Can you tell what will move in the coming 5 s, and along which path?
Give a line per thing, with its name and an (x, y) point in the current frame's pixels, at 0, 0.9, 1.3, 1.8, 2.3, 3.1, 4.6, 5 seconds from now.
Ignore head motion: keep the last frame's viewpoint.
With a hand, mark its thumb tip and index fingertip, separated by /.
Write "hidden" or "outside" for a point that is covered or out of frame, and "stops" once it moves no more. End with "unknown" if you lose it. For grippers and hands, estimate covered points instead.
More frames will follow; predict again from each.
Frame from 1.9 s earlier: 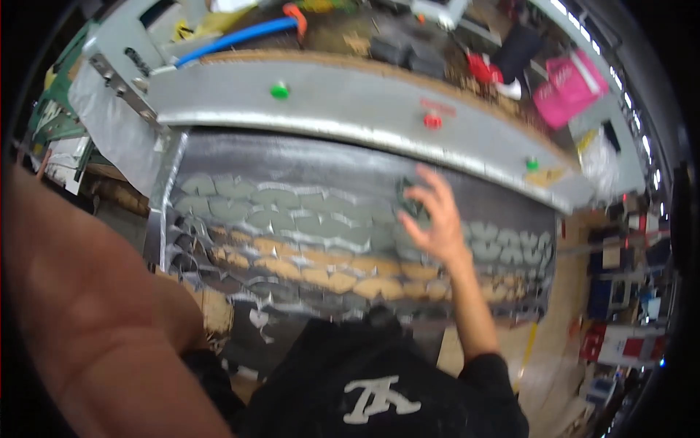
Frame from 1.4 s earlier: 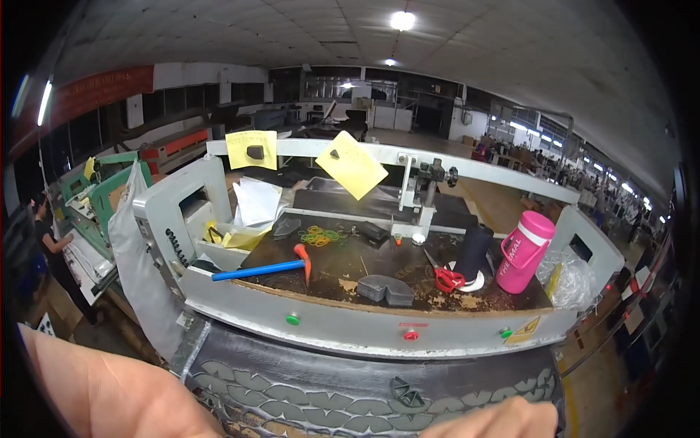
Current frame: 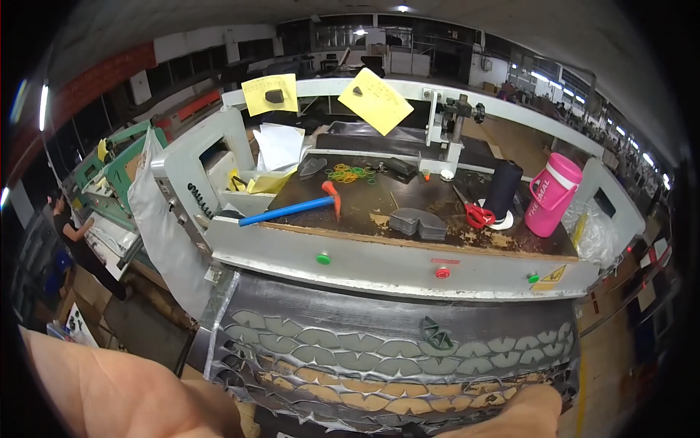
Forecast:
shiny gray sheet with cutouts: (388, 350) (388, 350) (388, 350) (388, 350) (388, 350) (388, 350) (411, 356) (402, 357)
left hand: (264, 224)/(173, 130) (260, 246)/(184, 174) (243, 268)/(169, 206) (280, 381)/(230, 349) (291, 391)/(244, 362) (328, 402)/(292, 376) (332, 340)/(321, 334) (336, 341)/(329, 345)
right hand: outside outside outside (569, 392)/(568, 363) (544, 409)/(553, 380) outside/(547, 430) (480, 354)/(492, 348) (497, 344)/(507, 340)

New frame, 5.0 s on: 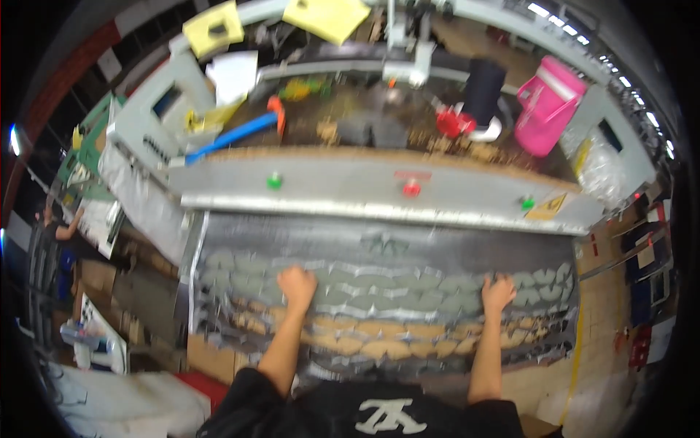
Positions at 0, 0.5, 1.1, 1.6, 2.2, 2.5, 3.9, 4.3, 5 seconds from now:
shiny gray sheet with cutouts: (383, 287) (393, 288) (397, 290) (380, 291) (388, 302) (383, 310) (395, 306) (416, 306) (432, 313)
left hand: (308, 271)/(302, 276) (302, 256)/(290, 248) (301, 271)/(293, 257) (307, 274)/(297, 258) (301, 293)/(293, 275) (301, 300)/(291, 282) (172, 341)/(164, 344) (269, 373)/(261, 374) (366, 372)/(353, 362)
right hand: (487, 278)/(499, 275) (491, 272)/(498, 272) (502, 278)/(506, 281) (508, 282)/(514, 270) (510, 301)/(514, 288) (512, 310)/(515, 296) (561, 341)/(563, 351) (559, 337)/(554, 342) (561, 357)/(571, 351)

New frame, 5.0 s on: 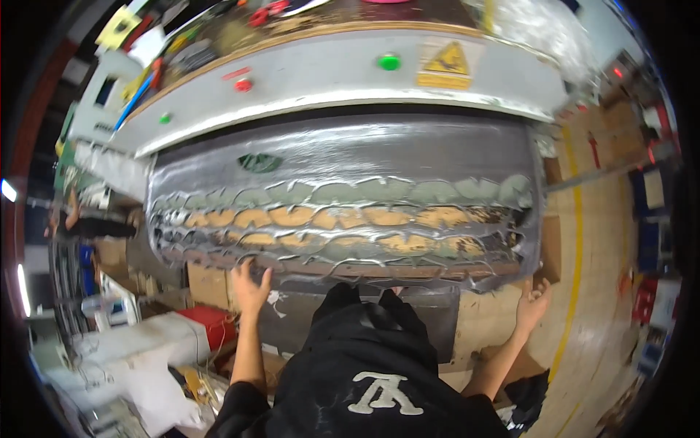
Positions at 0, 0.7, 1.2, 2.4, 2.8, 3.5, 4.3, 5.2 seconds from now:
green metal cutting die: (260, 163) (260, 163) (260, 163) (268, 161) (178, 174) (173, 189) (177, 189) (178, 149)
shiny gray sheet with cutouts: (339, 208) (283, 203) (310, 203) (297, 198) (297, 198) (297, 198) (297, 198) (277, 158)
worn green sliding cutting board: (339, 219) (339, 219) (339, 219) (339, 219) (339, 219) (339, 219) (339, 219) (306, 167)
left hand: (267, 271)/(252, 259) (201, 203)/(194, 200) (198, 200)/(195, 199) (270, 176)/(270, 154) (185, 176)/(181, 179) (169, 198)/(163, 184) (170, 196)/(164, 182) (193, 211)/(192, 200)
right hand: (526, 284)/(543, 279) (474, 194)/(486, 193) (474, 194)/(477, 198) (421, 198)/(436, 192) (228, 193)/(234, 184) (179, 196)/(179, 179) (179, 195)/(179, 179) (190, 116)/(200, 124)

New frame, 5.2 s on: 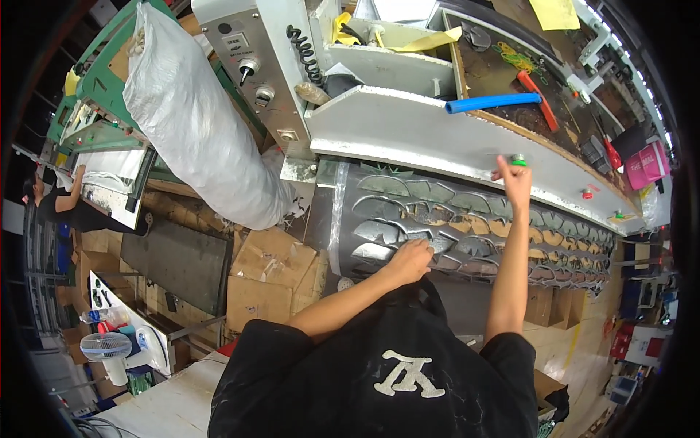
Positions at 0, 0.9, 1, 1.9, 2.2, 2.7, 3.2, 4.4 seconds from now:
green metal cutting die: (390, 169) hidden hidden (408, 239) (415, 229) (416, 233) (420, 233) hidden
shiny gray sheet with cutouts: (470, 214) (470, 213) (472, 217) (465, 254) (465, 254) (465, 254) (465, 254) (472, 213)
worn green sliding cutting board: (470, 222) (473, 217) (475, 225) (469, 285) (469, 285) (469, 285) (469, 285) (470, 220)
left hand: (429, 271)/(428, 256) (430, 263)/(429, 250) (429, 272)/(429, 258) (369, 261)/(349, 235) (408, 254)/(403, 224) (406, 244)/(396, 219) (408, 244)/(395, 220) (425, 266)/(420, 254)
right hand: (495, 159)/(494, 172) (430, 263)/(441, 252) (429, 273)/(443, 261) (395, 243)/(415, 225) (417, 233)/(432, 230) (424, 246)/(435, 239) (429, 246)/(441, 237) (459, 211)/(465, 209)

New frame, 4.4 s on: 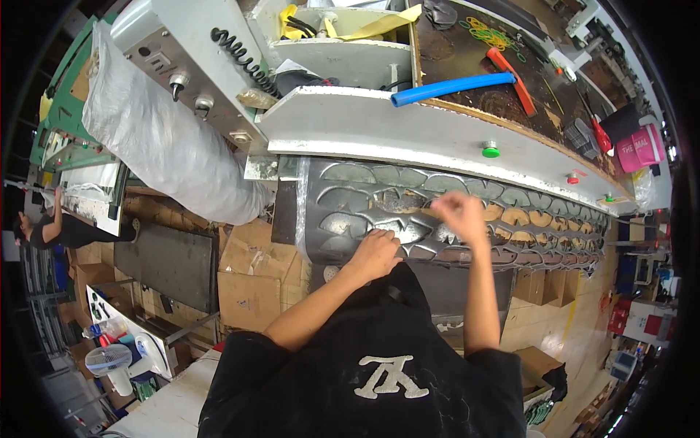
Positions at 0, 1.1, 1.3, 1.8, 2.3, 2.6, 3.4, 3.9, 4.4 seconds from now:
green metal cutting die: hidden (398, 187) (387, 211) (432, 271) (419, 277) (453, 262) (431, 227) (432, 230) (434, 216)
shiny gray sheet with cutouts: (454, 199) (457, 223) (454, 238) stops
worn green sliding cutting board: (451, 208) (469, 244) (471, 271) stops
gray curved cut pieces: hidden hidden hidden hidden (401, 277) (354, 224) (334, 205) stops
left hand: (400, 260)/(394, 247) (382, 232)/(379, 221) (367, 213)/(364, 188) (413, 275)/(412, 254) (403, 264)/(396, 275) (327, 213)/(332, 224) (421, 239)/(408, 222) (424, 243)/(410, 225) (428, 229)/(412, 208)
right hand: (432, 204)/(440, 201) (412, 255)/(421, 242) (389, 221)/(384, 194) (421, 281)/(438, 263) (403, 290)/(411, 268) (437, 270)/(453, 252) (438, 242)/(446, 237) (439, 243)/(449, 237) (441, 229)/(452, 221)

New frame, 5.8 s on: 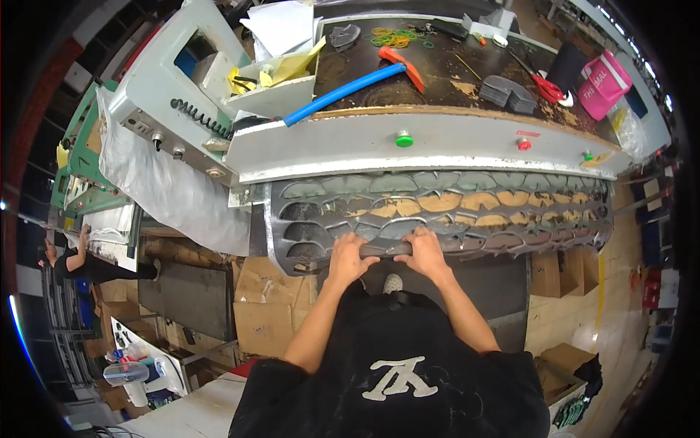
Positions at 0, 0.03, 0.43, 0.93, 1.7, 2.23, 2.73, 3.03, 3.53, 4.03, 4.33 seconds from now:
green metal cutting die: hidden hidden (377, 202) (401, 242) (429, 217) (432, 218) (432, 212) (437, 179) stops
shiny gray sheet with cutouts: (432, 214) (431, 214) (436, 237) (436, 237) (436, 237) (436, 237) (436, 237) (438, 222) (444, 214) stops
worn green sliding cutting board: (437, 201) (436, 204) (442, 253) (442, 253) (442, 253) (442, 253) (442, 253) (443, 229) (448, 205) (448, 203) (445, 220)
gray curved cut pieces: hidden hidden hidden (382, 239) (364, 184) stops
left hand: (376, 260)/(364, 242) (376, 262)/(364, 244) (375, 238)/(354, 211) (403, 258)/(396, 241) (419, 235)/(404, 213) (420, 233)/(402, 216) (423, 227)/(403, 207) (404, 175)/(383, 168) (410, 225)/(398, 228) (418, 252)/(402, 241) (413, 255)/(399, 246)
right hand: (397, 260)/(405, 240) (397, 261)/(405, 243) (382, 213)/(386, 188) (403, 259)/(403, 253) (436, 233)/(443, 222) (440, 231)/(447, 222) (443, 225)/(451, 212) (441, 277)/(441, 263) (442, 265)/(446, 246) (441, 260)/(447, 242) (445, 269)/(451, 254)

